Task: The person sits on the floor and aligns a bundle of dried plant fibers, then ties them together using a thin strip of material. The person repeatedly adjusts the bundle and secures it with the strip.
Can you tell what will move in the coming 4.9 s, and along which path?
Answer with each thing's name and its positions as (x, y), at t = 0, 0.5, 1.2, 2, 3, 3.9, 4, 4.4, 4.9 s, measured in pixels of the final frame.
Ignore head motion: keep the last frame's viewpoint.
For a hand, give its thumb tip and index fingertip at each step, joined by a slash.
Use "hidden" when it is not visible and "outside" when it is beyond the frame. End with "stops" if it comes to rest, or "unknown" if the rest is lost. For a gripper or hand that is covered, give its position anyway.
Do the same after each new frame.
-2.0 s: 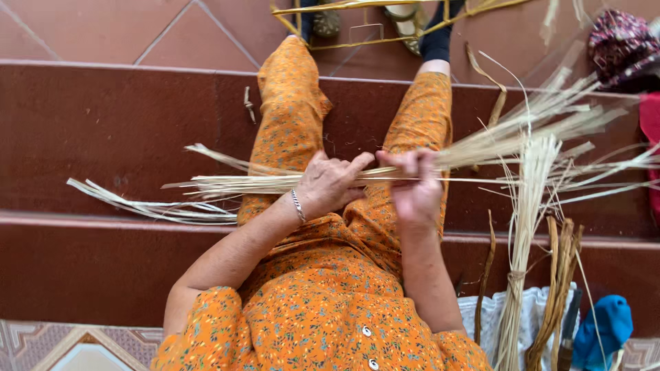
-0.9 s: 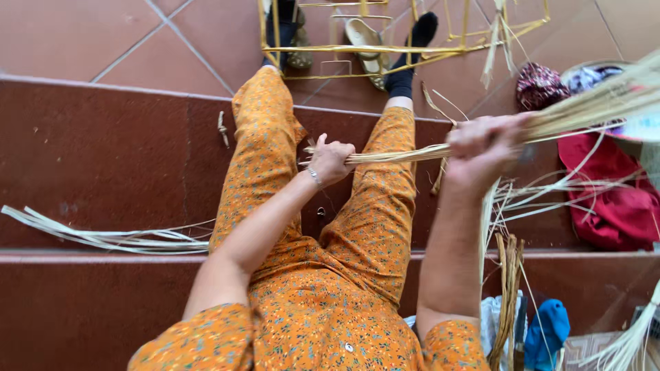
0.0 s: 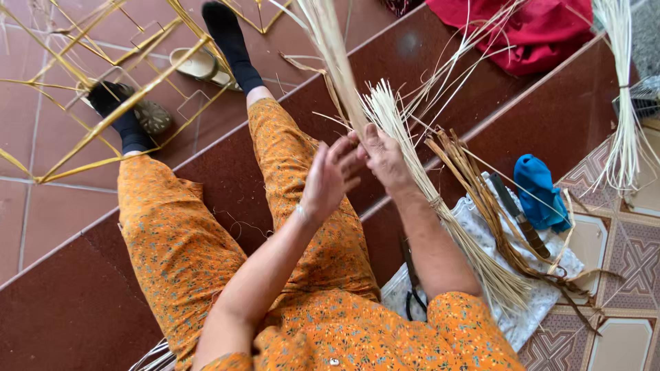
loose bundle of pale fibers: (338, 67) (289, 91) (282, 86) (327, 104) (323, 120) (332, 138) (329, 134) (321, 123) (429, 193)
left hand: (324, 147)/(351, 141) (305, 135)/(345, 126) (303, 133)/(320, 130) (341, 133)/(354, 133) (319, 135)/(348, 133) (307, 138)/(345, 134) (308, 138)/(341, 132) (315, 131)/(341, 133) (310, 124)/(323, 118)
right hand: (374, 133)/(354, 142) (332, 133)/(341, 114) (324, 134)/(327, 121) (352, 146)/(356, 155) (342, 129)/(362, 112) (332, 131)/(342, 116) (330, 133)/(339, 117) (332, 127)/(341, 114) (378, 171)/(394, 183)

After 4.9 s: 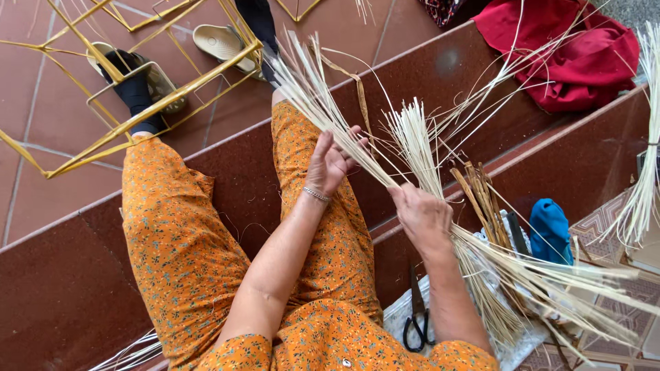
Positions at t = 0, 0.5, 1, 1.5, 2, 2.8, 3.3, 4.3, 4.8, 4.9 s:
loose bundle of pale fibers: (438, 220) (393, 203) (369, 190) (355, 182) (370, 199) (383, 207) (390, 213) (354, 181) (362, 162) (344, 153)
left hand: (329, 134)/(339, 129) (321, 144)/(347, 135) (303, 143)/(329, 126) (302, 141)/(325, 126) (318, 137)/(341, 127) (325, 146)/(346, 140) (319, 141)/(348, 140) (327, 124)/(350, 129) (336, 133)/(341, 121) (339, 144)/(348, 136)
right hand: (390, 191)/(404, 204) (334, 166)/(346, 135) (318, 160)/(321, 134) (311, 157)/(317, 133) (343, 145)/(342, 136) (328, 138)/(338, 124) (345, 132)/(349, 122) (371, 133)/(367, 111) (361, 182)/(359, 168) (353, 176)/(350, 164)

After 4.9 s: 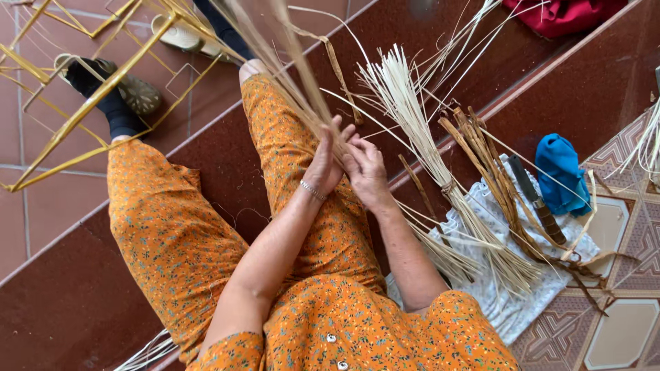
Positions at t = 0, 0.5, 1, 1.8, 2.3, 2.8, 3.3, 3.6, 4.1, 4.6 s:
loose bundle of pale fibers: (332, 134) (320, 128) (300, 103) (308, 107) (336, 127) (395, 126) (315, 117) (364, 102) (312, 114) (304, 106)
left hand: (320, 127)/(337, 114) (312, 124)/(331, 114) (307, 118)/(335, 109) (314, 111)/(334, 108) (342, 108)/(358, 118) (388, 93)/(401, 76) (337, 120)/(353, 132) (376, 95)/(385, 110) (337, 122)/(358, 121) (321, 122)/(348, 121)
right hand: (345, 157)/(343, 144) (325, 140)/(338, 112) (315, 148)/(327, 116) (323, 132)/(332, 101) (364, 118)/(364, 98) (389, 182)/(386, 174) (341, 174)/(356, 146) (380, 171)/(377, 171) (337, 151)/(355, 126) (326, 144)/(340, 120)

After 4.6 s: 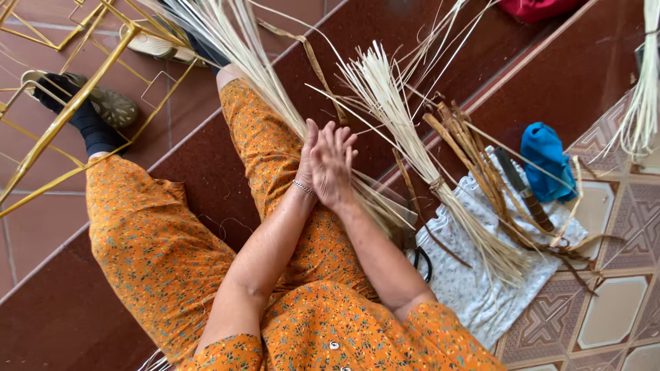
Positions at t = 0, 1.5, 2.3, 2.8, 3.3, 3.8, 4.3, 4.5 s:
loose bundle of pale fibers: (289, 113) (300, 103) (303, 100) (290, 102) (291, 107) (265, 99) (240, 102) (284, 79)
tied bundle of pale fibers: (431, 176) (431, 176) (506, 135) (515, 148) stops
bunch of brown bark strips: (485, 175) (485, 175) (520, 156) (532, 169) stops
left hand: (308, 129)/(335, 124) (326, 121)/(336, 129) (334, 129)/(336, 130) (330, 124)/(336, 116) (340, 146)/(361, 148) (311, 141)/(340, 128) (289, 149)/(305, 125) (302, 135)/(335, 134)
right hand: (315, 151)/(326, 124) (399, 178)/(397, 178) (475, 148)/(481, 138) (348, 189)/(366, 157) (347, 176)/(355, 158) (318, 159)/(328, 130) (301, 156)/(308, 126) (323, 124)/(336, 107)

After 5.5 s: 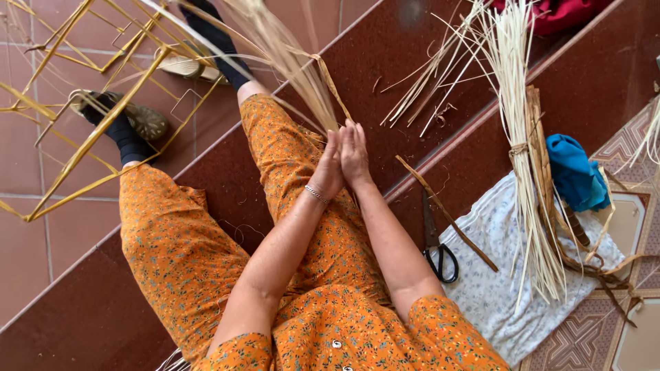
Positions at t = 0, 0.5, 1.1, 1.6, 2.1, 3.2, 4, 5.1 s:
loose bundle of pale fibers: (301, 77) (335, 88) (388, 13) (411, 29) (387, 51) (111, 230) (85, 242) (92, 262)
left hand: (327, 136)/(347, 133) (339, 123)/(341, 115) (430, 51)/(429, 25) (472, 66)/(474, 41) (417, 66)/(420, 54) (141, 270)/(124, 256) (106, 288)/(108, 283) (117, 278)/(117, 273)
right hand: (352, 129)/(347, 120) (362, 154)/(350, 159) (381, 161)/(377, 152) (364, 111)/(366, 106) (352, 115)/(360, 104) (237, 233)/(247, 231) (172, 232)/(183, 230) (193, 249)/(203, 245)

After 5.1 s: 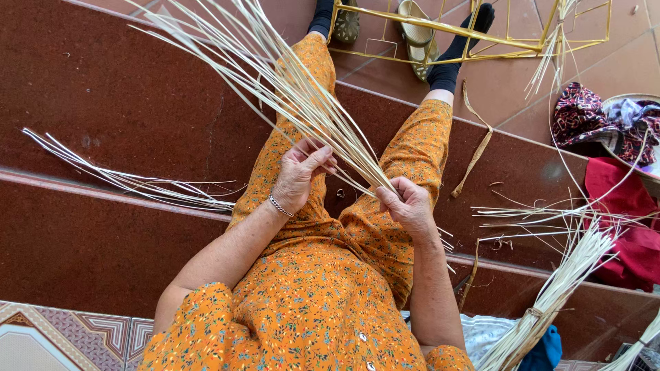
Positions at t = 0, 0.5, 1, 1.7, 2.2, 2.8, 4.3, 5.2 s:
loose bundle of pale fibers: (315, 118) (335, 124) (329, 119) (320, 123) (307, 126) (309, 133) stops

